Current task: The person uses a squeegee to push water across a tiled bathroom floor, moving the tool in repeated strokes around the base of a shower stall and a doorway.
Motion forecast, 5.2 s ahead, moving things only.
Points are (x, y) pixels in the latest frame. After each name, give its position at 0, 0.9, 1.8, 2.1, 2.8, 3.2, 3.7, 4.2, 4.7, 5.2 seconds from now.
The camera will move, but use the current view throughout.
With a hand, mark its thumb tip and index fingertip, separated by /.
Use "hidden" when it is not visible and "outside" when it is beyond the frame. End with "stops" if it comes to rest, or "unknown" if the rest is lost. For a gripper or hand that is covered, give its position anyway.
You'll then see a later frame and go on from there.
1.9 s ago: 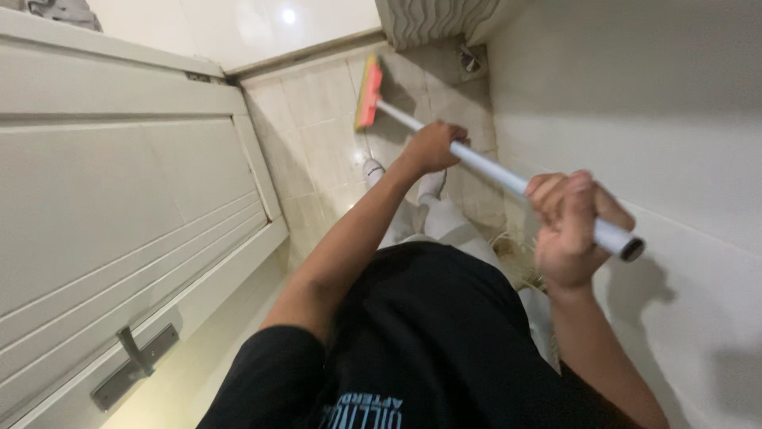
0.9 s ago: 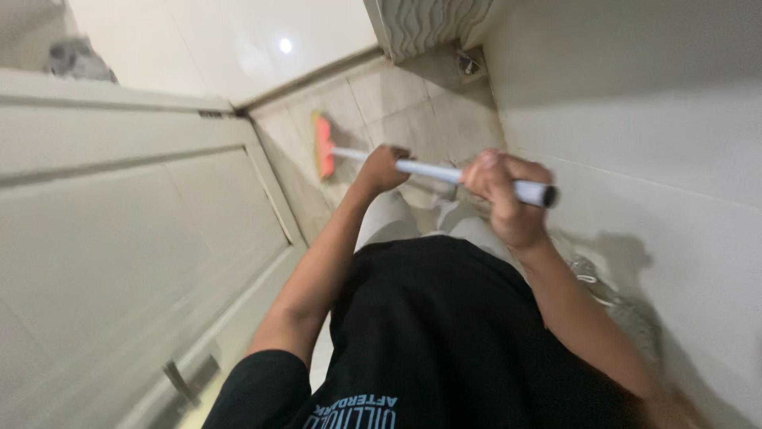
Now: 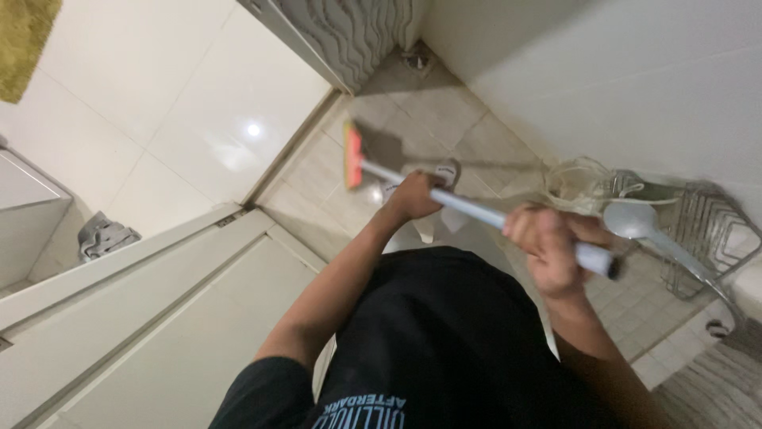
long-handled squeegee with red and yellow head: (458, 204) (435, 159) (485, 159) (470, 161) (464, 162) (479, 143) (487, 143) (554, 162) (557, 176) (589, 218)
left hand: (446, 199)/(446, 189) (437, 147)/(419, 158) (474, 153)/(459, 157) (455, 166)/(460, 160) (449, 169)/(445, 169) (474, 126)/(462, 130) (466, 158)/(479, 149) (533, 158)/(532, 152) (549, 187)/(537, 182) (566, 213)/(560, 203)
right hand: (555, 217)/(548, 252) (460, 173)/(474, 202) (569, 166)/(566, 206) (532, 159)/(519, 179) (547, 131)/(540, 175) (542, 163)/(520, 185) (566, 127)/(549, 175) (675, 200)/(616, 250) (602, 175)/(577, 198) (677, 249)/(633, 260)

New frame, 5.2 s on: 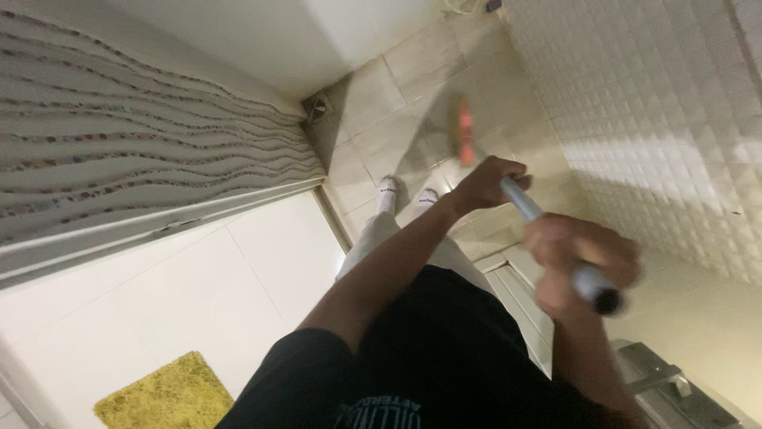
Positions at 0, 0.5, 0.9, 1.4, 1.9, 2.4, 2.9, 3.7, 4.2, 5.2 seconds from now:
long-handled squeegee with red and yellow head: (520, 200) (488, 203) (507, 198) (540, 192) (477, 196) (510, 190) (505, 194) (510, 192) (476, 180) (515, 182)
left hand: (521, 185)/(508, 182) (481, 199)/(478, 196) (516, 187)/(496, 188) (527, 180)/(508, 181) (465, 192)/(461, 190) (517, 183)/(495, 184) (492, 177)/(473, 183) (511, 182)/(491, 178) (457, 184)/(459, 178) (512, 180)/(494, 178)
right hand: (557, 228)/(546, 254) (564, 216)/(560, 248) (527, 221)/(521, 240) (616, 224)/(590, 258) (558, 203)/(548, 238) (516, 211)/(519, 236) (576, 209)/(560, 251) (546, 219)/(543, 262) (546, 169)/(537, 215) (560, 192)/(546, 226)

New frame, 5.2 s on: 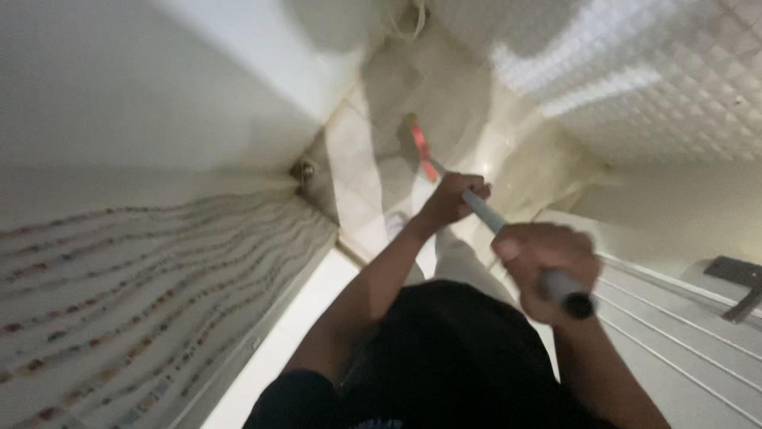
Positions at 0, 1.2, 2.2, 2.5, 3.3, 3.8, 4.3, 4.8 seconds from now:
long-handled squeegee with red and yellow head: (482, 211) (459, 207) (460, 211) (453, 211) (440, 200) (468, 201) (441, 226) (434, 210)
left hand: (487, 197)/(470, 201) (454, 205)/(451, 201) (459, 196)/(443, 204) (459, 200)/(443, 206) (448, 192)/(435, 200) (482, 186)/(460, 196) (442, 212)/(426, 221) (440, 195)/(427, 200)
right hand: (507, 236)/(510, 265) (510, 200)/(508, 232) (497, 215)/(487, 235) (468, 223)/(481, 251) (453, 207)/(460, 237) (456, 234)/(479, 260) (486, 213)/(484, 257) (449, 225)/(448, 249)

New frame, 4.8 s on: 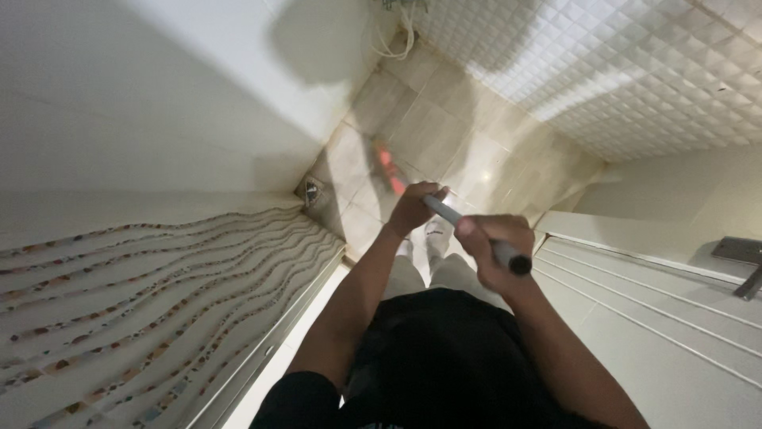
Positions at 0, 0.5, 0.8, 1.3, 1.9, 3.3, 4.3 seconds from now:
long-handled squeegee with red and yellow head: (443, 210) (488, 230) (464, 211) (499, 208) (482, 210) (461, 221) (434, 220)
left hand: (446, 194)/(434, 200) (472, 193)/(454, 198) (464, 191)/(452, 197) (487, 183)/(473, 188) (452, 187)/(444, 191) (441, 197)/(443, 200) (438, 207)/(430, 209)
right hand: (462, 225)/(463, 249) (540, 308)/(556, 321) (478, 263)/(503, 276) (541, 249)/(558, 276) (554, 216)/(550, 255) (510, 237)/(513, 265) (429, 261)/(463, 278)

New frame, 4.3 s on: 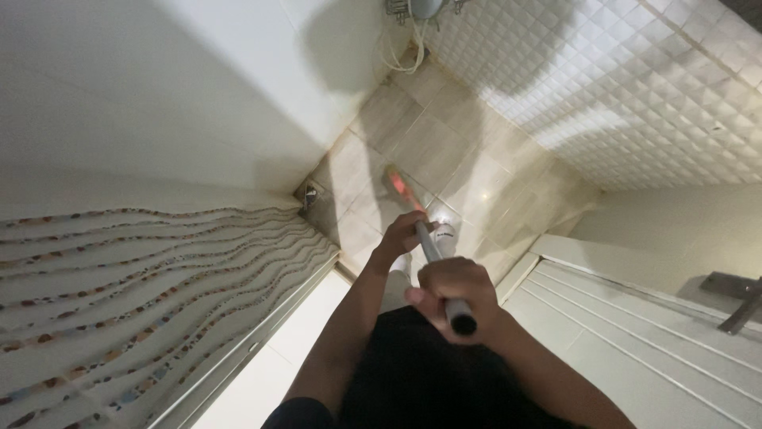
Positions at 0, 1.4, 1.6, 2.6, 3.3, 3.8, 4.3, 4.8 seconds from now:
long-handled squeegee with red and yellow head: (427, 243) (439, 242) (407, 247) (479, 273) (536, 248) (531, 248) (473, 263) (445, 261)
left hand: (435, 229)/(426, 230) (441, 222)/(429, 227) (414, 238)/(417, 232) (452, 240)/(437, 247) (523, 231)/(512, 228) (513, 221)/(499, 227) (448, 233)/(437, 240) (433, 242)/(420, 248)
right hand: (415, 287)/(447, 306) (431, 280)/(448, 303) (413, 257)/(426, 281) (560, 307)/(549, 339) (579, 282)/(592, 300) (581, 285)/(583, 310) (531, 274)/(530, 312) (492, 279)/(487, 308)

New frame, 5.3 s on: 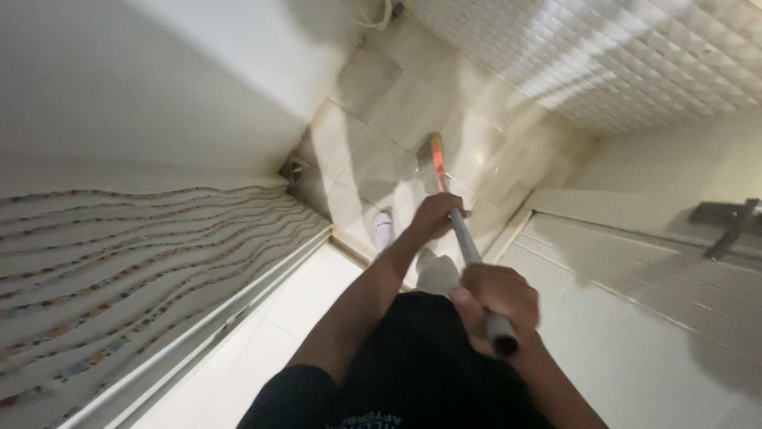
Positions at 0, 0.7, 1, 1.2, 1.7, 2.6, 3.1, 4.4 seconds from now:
long-handled squeegee with red and yellow head: (464, 238) (476, 243) (437, 238) (447, 234) (443, 238) (442, 226) (499, 215) (440, 206)
left hand: (470, 213)/(457, 214) (467, 213)/(452, 213) (426, 220)/(418, 217) (431, 211)/(419, 214) (436, 217)/(426, 213) (432, 212)/(419, 213) (492, 195)/(479, 192) (421, 189)/(410, 197)
right hand: (458, 275)/(474, 301) (506, 288)/(504, 315) (480, 246)/(475, 281) (505, 249)/(501, 287) (467, 265)/(471, 287) (490, 240)/(490, 271) (506, 264)/(526, 278) (489, 208)/(504, 245)

